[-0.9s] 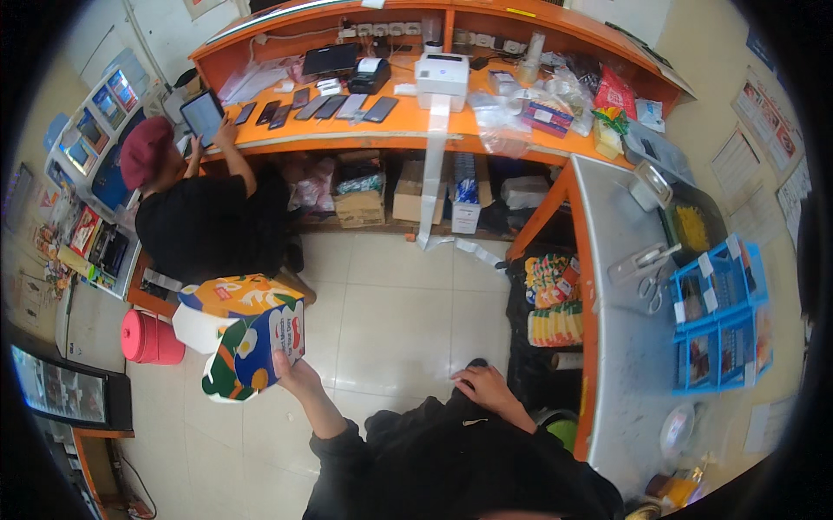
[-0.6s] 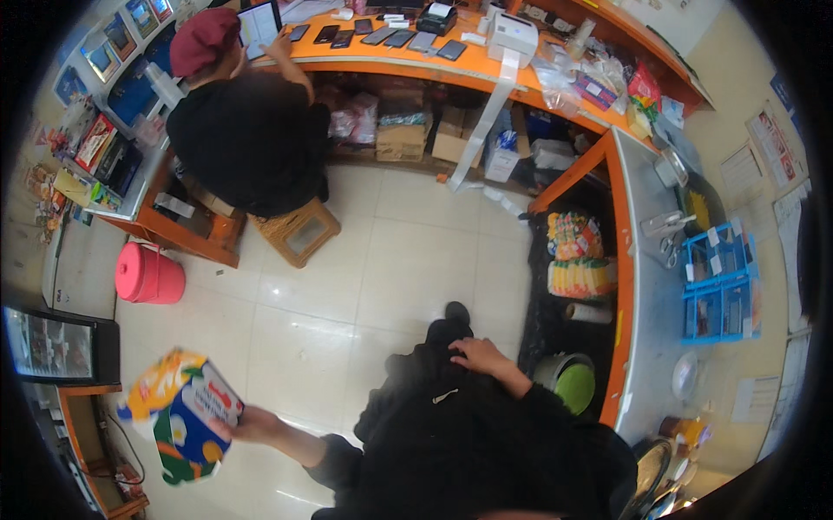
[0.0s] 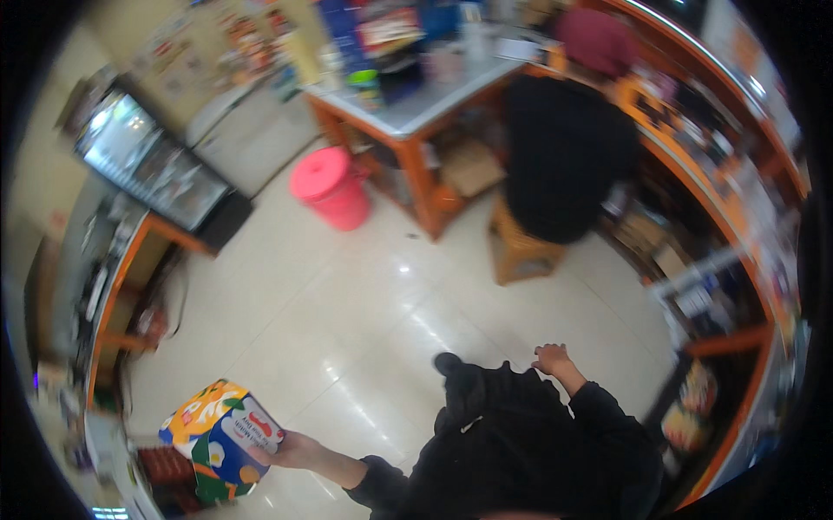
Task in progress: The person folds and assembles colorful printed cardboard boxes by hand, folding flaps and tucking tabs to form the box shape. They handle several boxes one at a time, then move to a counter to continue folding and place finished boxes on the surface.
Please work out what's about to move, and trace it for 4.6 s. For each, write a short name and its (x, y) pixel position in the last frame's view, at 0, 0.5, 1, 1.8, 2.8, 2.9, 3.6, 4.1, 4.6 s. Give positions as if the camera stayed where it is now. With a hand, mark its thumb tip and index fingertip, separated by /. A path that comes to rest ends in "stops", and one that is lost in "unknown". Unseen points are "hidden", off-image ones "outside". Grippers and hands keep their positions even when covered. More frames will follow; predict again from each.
colorful printed cardboard box: (223, 439) (234, 519) (165, 290) (161, 189) (205, 112) (208, 109) (225, 114) (258, 96) (301, 76)
left hand: (251, 462)/(233, 447) (227, 499)/(230, 513) (172, 292)/(172, 293) (169, 184)/(166, 191) (214, 108)/(208, 113) (218, 105)/(213, 109) (232, 105)/(230, 117) (268, 87)/(264, 98) (304, 71)/(301, 84)
right hand: (528, 365)/(534, 354) (303, 308)/(298, 299) (345, 266)/(354, 257) (255, 197)/(261, 195) (276, 96)/(280, 93) (274, 90)/(276, 86) (294, 60)/(295, 59) (292, 58)/(292, 56) (278, 66)/(272, 66)

